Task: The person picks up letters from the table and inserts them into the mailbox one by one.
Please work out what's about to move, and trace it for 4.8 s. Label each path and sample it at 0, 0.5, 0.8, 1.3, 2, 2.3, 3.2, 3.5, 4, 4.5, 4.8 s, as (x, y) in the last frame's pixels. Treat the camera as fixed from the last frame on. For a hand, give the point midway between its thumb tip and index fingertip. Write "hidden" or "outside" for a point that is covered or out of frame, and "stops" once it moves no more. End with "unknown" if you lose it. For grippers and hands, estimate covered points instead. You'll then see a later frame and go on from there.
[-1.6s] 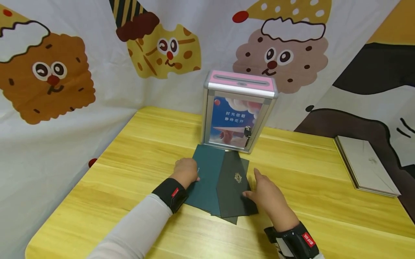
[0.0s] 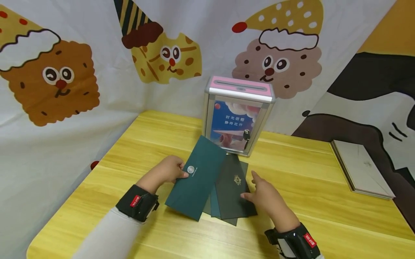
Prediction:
teal envelope with silver emblem: (197, 177) (230, 148) (243, 124) (255, 78) (250, 74) (247, 73) (249, 74) (247, 75) (246, 80) (244, 84) hidden
left hand: (186, 174) (208, 158) (221, 134) (232, 81) (235, 72) (234, 76) (235, 74) (234, 76) (235, 72) (231, 86) (231, 86)
right hand: (249, 183) (243, 170) (258, 142) (270, 91) (267, 75) (263, 81) (267, 76) (272, 67) (266, 75) (262, 83) (262, 85)

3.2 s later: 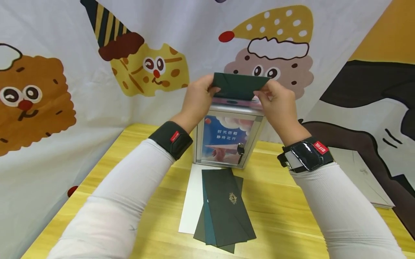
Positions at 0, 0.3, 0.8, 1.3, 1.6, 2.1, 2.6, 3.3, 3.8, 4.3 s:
teal envelope with silver emblem: (239, 86) (237, 87) (236, 92) (234, 96) hidden hidden hidden hidden hidden hidden
olive envelope with gold emblem: (227, 206) (227, 206) (227, 206) (227, 206) (227, 206) (227, 206) (227, 206) (226, 204) (221, 206) (213, 209)
left hand: (224, 85) (223, 87) (224, 83) (220, 97) (220, 98) (219, 89) (206, 165) (215, 191) (212, 195) (206, 196)
right hand: (259, 87) (263, 77) (257, 85) (254, 93) (253, 95) (257, 93) (271, 162) (250, 199) stops

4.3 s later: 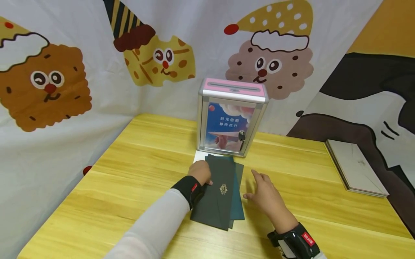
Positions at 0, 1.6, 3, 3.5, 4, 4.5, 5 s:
olive envelope with gold emblem: (215, 192) (234, 121) (236, 75) (234, 76) (236, 79) (236, 83) (236, 86)
left hand: (209, 180) (216, 113) (222, 73) (222, 77) (222, 72) (224, 80) (220, 94)
right hand: (252, 184) (254, 129) (253, 82) (256, 76) (255, 82) (255, 79) (254, 85)

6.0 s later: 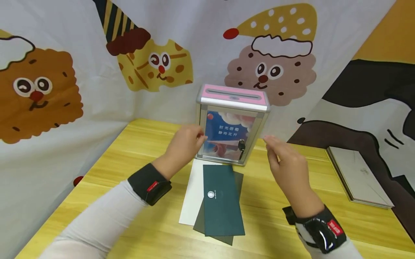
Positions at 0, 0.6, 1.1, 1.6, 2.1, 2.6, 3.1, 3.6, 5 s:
teal envelope with silver emblem: (222, 199) (222, 200) (219, 199) (213, 201) (208, 202) (227, 167) (246, 106) (251, 81) (239, 81)
left hand: (207, 138) (214, 190) (213, 197) (208, 196) (198, 193) (206, 171) (224, 112) (230, 78) (225, 86)
right hand: (268, 142) (254, 190) (254, 193) (255, 193) (255, 194) (244, 185) (264, 125) (271, 83) (262, 79)

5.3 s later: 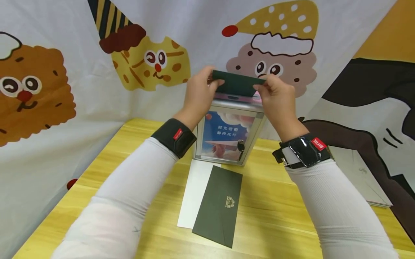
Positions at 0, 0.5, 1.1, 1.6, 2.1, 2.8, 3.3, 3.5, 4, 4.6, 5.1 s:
olive envelope with gold emblem: (219, 205) (219, 205) (219, 205) (219, 205) (219, 205) (219, 205) (221, 206) (220, 205) (216, 203) (213, 202) (213, 198)
left hand: (225, 77) (226, 77) (225, 93) (223, 91) (209, 116) (215, 190) (216, 197) (216, 199) (212, 199) (206, 195) (199, 193)
right hand: (260, 84) (260, 80) (256, 90) (256, 93) (278, 116) (258, 193) (257, 197) (257, 199) (260, 200) (256, 201) (237, 203)

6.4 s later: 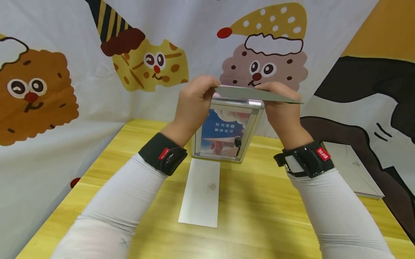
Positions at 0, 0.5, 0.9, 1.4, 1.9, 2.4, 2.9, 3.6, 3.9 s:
olive envelope with gold emblem: (252, 94) (240, 83) (235, 80) (235, 81) (234, 82) (236, 88) (231, 89) hidden hidden
right hand: (262, 86) (253, 81) (249, 87) (251, 82) (251, 86) (254, 82) (248, 87) (243, 89) (244, 89)

